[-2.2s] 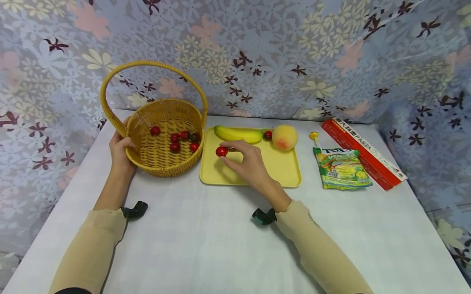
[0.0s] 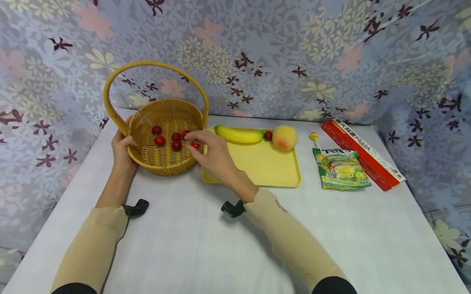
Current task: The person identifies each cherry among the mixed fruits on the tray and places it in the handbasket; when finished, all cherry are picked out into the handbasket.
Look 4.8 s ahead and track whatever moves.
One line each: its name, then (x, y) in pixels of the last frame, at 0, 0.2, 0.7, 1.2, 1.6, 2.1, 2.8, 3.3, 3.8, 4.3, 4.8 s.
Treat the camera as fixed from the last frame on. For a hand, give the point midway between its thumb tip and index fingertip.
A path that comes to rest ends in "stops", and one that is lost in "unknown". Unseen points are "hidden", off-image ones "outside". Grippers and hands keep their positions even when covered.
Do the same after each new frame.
red cherry with stem: (269, 136) (269, 136) (269, 136) (269, 136) (269, 136) hidden hidden hidden hidden hidden (268, 156)
right hand: (193, 144) (206, 143) (237, 147) (259, 141) (267, 141) (266, 139) (263, 137) (261, 142) (264, 148) (263, 152) (271, 154)

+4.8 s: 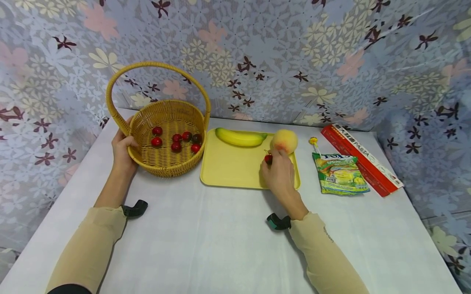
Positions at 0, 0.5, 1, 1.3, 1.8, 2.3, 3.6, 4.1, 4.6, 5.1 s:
red cherry with stem: (269, 159) (250, 161) (248, 162) (248, 162) (233, 156) (205, 146) (167, 159) stops
right hand: (272, 157) (253, 162) (251, 162) (251, 162) (236, 157) (208, 147) (184, 131) (216, 139) (247, 145) (277, 150)

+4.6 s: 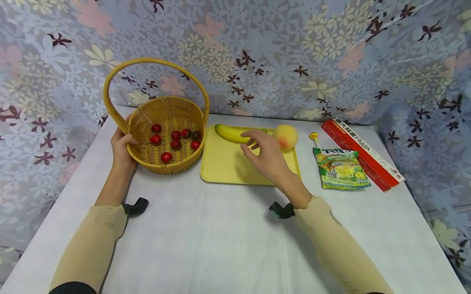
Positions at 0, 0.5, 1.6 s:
right hand: (247, 142) (276, 146) (311, 152)

